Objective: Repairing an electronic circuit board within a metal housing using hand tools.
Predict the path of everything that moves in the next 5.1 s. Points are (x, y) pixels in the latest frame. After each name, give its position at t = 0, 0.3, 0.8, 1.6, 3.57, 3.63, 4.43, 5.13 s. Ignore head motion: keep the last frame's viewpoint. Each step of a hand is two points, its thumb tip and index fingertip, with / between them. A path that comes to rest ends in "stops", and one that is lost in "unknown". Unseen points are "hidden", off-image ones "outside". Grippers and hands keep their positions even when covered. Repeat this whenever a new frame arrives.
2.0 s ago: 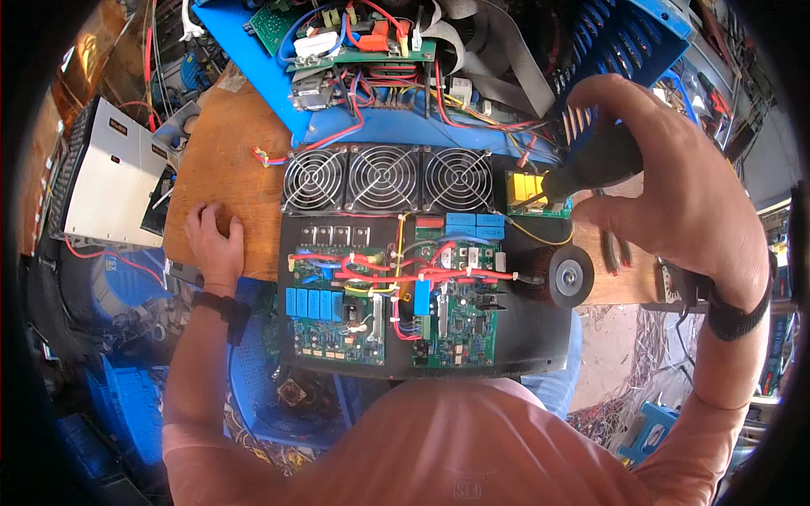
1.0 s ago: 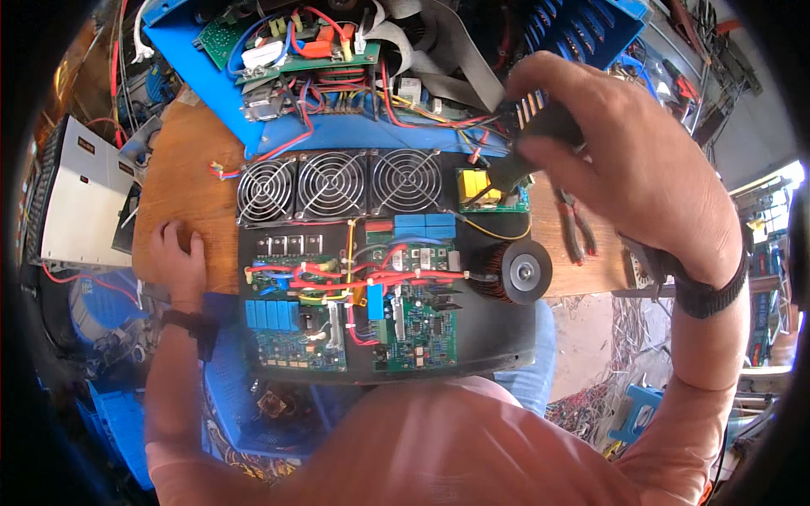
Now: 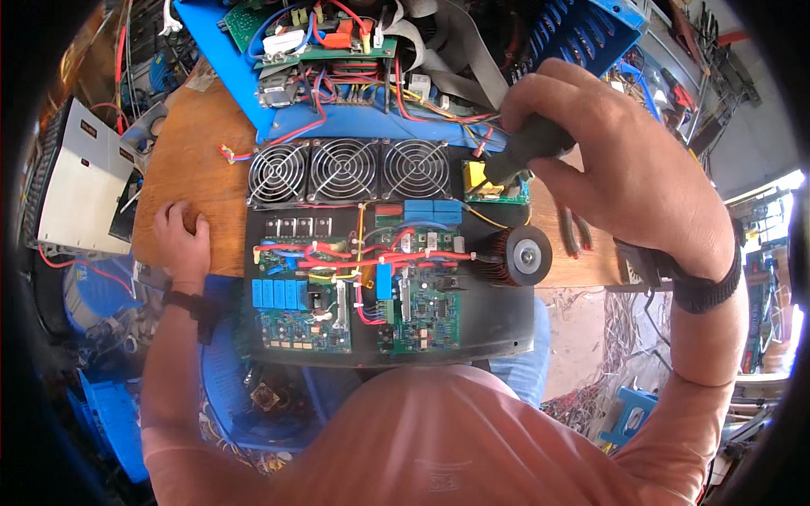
green and black screwdriver: (514, 157) (617, 135) (591, 198) hidden (580, 195) (584, 195) (526, 120) (523, 120)
right hand: (550, 146)/(523, 106) (666, 169)/(666, 121) (598, 224)/(609, 199) (486, 203)/(491, 197) (591, 216)/(600, 223) (596, 212)/(607, 220) (535, 109)/(555, 92) (534, 106)/(552, 92)

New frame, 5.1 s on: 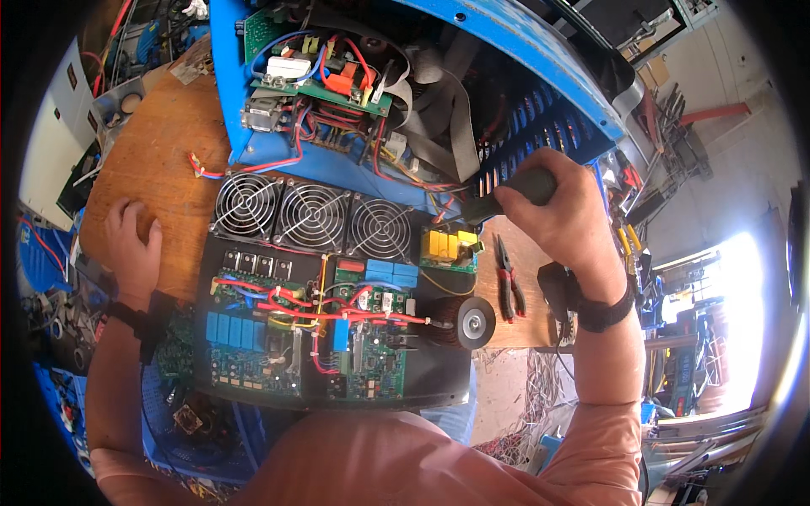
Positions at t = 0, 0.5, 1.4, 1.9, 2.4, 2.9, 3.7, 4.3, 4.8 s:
green and black screwdriver: (492, 204) (491, 212) (477, 194) (474, 195) (471, 191) (475, 194) stops
right hand: (507, 194)/(524, 182) (499, 221)/(508, 191) (491, 176)/(505, 161) (501, 185)/(501, 159) (504, 201)/(487, 142) (506, 182)/(508, 142) (516, 187)/(503, 144) (508, 174)/(500, 139) (485, 180)/(480, 140)

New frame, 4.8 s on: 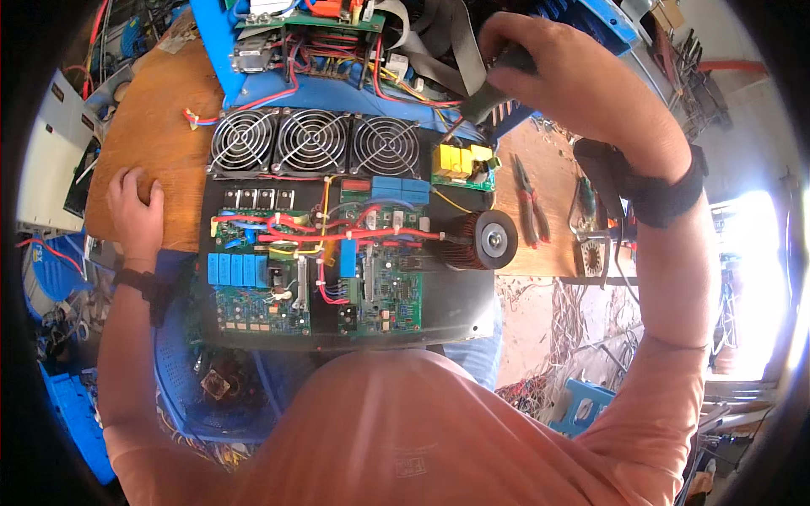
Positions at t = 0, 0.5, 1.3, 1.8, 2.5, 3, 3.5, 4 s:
right hand: (491, 80)/(482, 41) (507, 90)/(515, 52) (479, 68)/(487, 38) (499, 86)/(492, 50) (506, 91)/(498, 47) (502, 81)/(493, 36) (473, 81)/(470, 18) (497, 75)/(494, 36)

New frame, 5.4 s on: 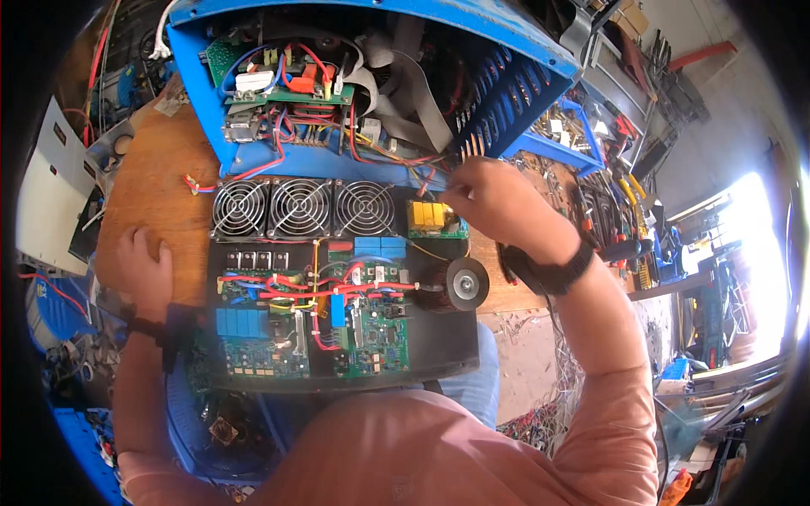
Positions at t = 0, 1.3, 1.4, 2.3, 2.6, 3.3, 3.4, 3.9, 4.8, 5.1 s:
green and black screwdriver: hidden hidden hidden (568, 244) (568, 244) (544, 223) (551, 217) (580, 183) (539, 127) (537, 132)
left hand: (157, 244)/(144, 228) (154, 246)/(136, 229) (155, 245)/(137, 229) (151, 245)/(134, 225) (145, 243)/(127, 228) (134, 250)/(123, 238) (134, 252)/(123, 238) (136, 261)/(122, 243) stops
right hand: (451, 198)/(460, 194) (397, 196)/(395, 192) (398, 196)/(396, 191) (528, 243)/(530, 240) (543, 159)/(549, 143) (523, 266)/(534, 252) (532, 260)/(542, 242) (612, 204)/(617, 196) (556, 152)/(564, 145) (546, 158)/(558, 153)

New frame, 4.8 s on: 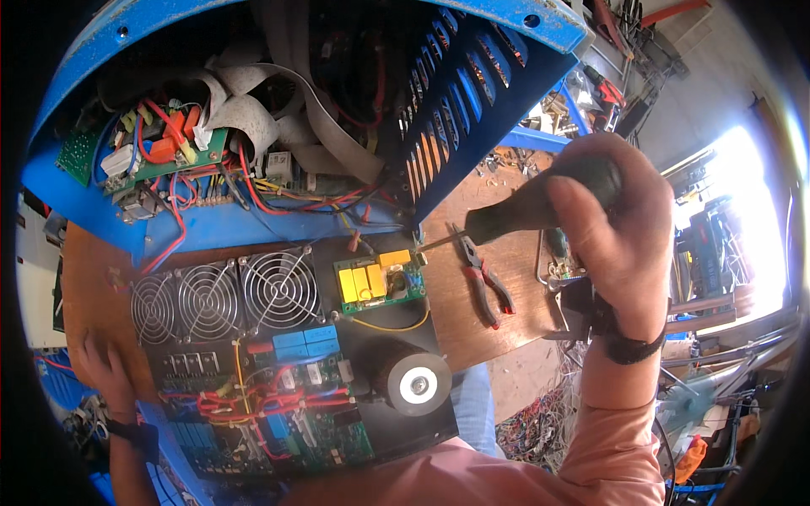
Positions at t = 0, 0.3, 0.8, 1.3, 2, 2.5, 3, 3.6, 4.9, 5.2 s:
green and black screwdriver: (513, 214) (505, 234) (486, 226) (477, 269) (498, 313) (481, 265) (480, 227) (459, 214) (476, 237) (473, 233)
small circuit board with yellow capacitors: (380, 281) (380, 281) (380, 281) (380, 281) (380, 281) (380, 281) (380, 281) (380, 281) (380, 281) (397, 292)
right hand: (544, 186)/(556, 163) (527, 196)/(546, 179) (494, 179)/(517, 165) (477, 194)/(499, 175) (505, 328)/(543, 288) (525, 261)/(556, 229) (527, 210)/(551, 198) (505, 226)/(516, 188) (476, 209)/(492, 165) (476, 222)/(487, 179)

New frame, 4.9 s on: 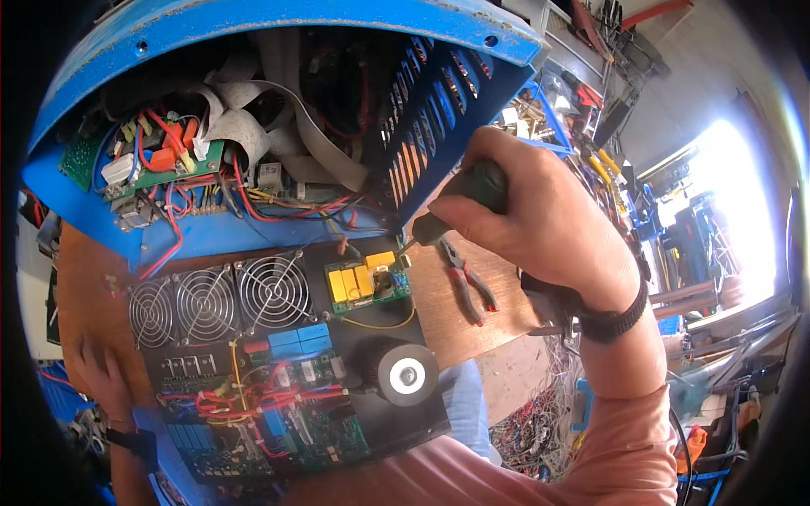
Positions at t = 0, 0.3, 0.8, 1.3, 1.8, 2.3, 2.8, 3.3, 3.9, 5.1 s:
green and black screwdriver: (440, 218) (443, 214) (447, 199) (435, 231) (438, 226) (422, 237) (434, 225) (427, 223) (429, 229) (439, 244)
small circuit board with yellow capacitors: (367, 281) (383, 292) (385, 295) (387, 296) (385, 296) (382, 299) (383, 301) stops
right hand: (453, 208)/(466, 168) (452, 221)/(462, 181) (443, 219)/(466, 183) (454, 214)/(469, 174) (430, 230)/(442, 172) (442, 234)/(453, 175) (445, 222)/(445, 165) (433, 233)/(433, 165) (439, 227)/(445, 170) (451, 232)/(433, 175)

